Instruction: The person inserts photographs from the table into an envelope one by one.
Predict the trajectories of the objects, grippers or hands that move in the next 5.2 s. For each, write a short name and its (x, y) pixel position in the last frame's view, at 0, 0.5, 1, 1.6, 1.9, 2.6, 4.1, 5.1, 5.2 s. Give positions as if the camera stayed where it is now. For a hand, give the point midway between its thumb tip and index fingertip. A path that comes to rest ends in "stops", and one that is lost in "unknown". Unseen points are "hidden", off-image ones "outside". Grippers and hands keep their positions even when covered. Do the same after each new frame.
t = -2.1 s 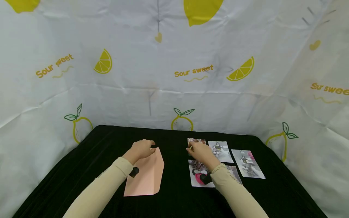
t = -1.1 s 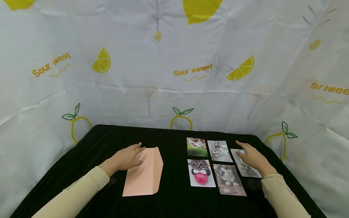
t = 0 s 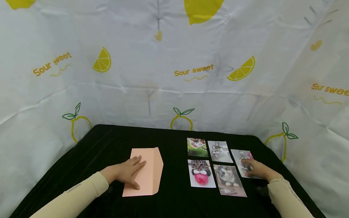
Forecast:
pink paper envelope: (144, 172) (144, 172) (147, 170) (157, 167) (161, 167) (172, 165) stops
right hand: (247, 169) (248, 169) (248, 169) (248, 169) (248, 169) (248, 168) (248, 168) (254, 159) (253, 160)

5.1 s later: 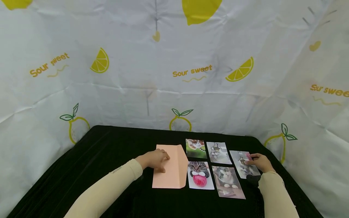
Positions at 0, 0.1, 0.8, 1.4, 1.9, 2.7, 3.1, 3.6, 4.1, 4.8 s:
pale cat photo with pink corner: (244, 165) (244, 165) (245, 164) (243, 145) (213, 138) (191, 160) (189, 163) (188, 164) stops
right hand: (253, 160) (252, 161) (254, 160) (252, 137) (227, 134) (202, 155) (199, 158) (199, 159) stops

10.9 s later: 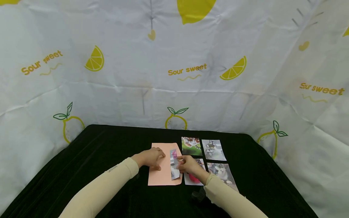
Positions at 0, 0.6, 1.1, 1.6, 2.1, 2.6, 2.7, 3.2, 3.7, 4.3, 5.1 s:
right hand: (181, 165) (180, 166) (177, 168) (178, 168) (178, 169) (178, 170) (178, 170) (190, 154) (221, 152) (232, 166) (233, 169)

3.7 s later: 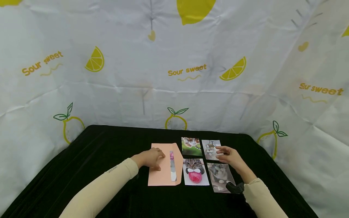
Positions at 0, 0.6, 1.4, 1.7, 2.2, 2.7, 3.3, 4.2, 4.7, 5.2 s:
mauve photo of gray and white cat: (221, 178) (221, 178) (222, 178) (225, 175) (220, 158) (201, 151) (190, 154) (184, 156) (183, 160) (181, 164)
right hand: (220, 152) (232, 166) (233, 169) (235, 164) (233, 148) (218, 143) (205, 146) (199, 148) (196, 152) (191, 155)

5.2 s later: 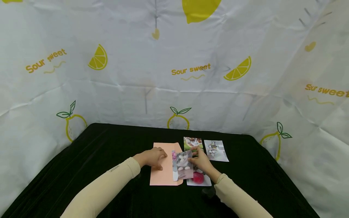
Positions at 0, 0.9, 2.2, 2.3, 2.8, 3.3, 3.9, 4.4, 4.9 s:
mauve photo of gray and white cat: (185, 165) (183, 166) (181, 166) (181, 167) (179, 167) (178, 167) stops
right hand: (194, 156) (193, 159) (186, 161) (186, 161) (184, 162) (183, 162) (181, 165) stops

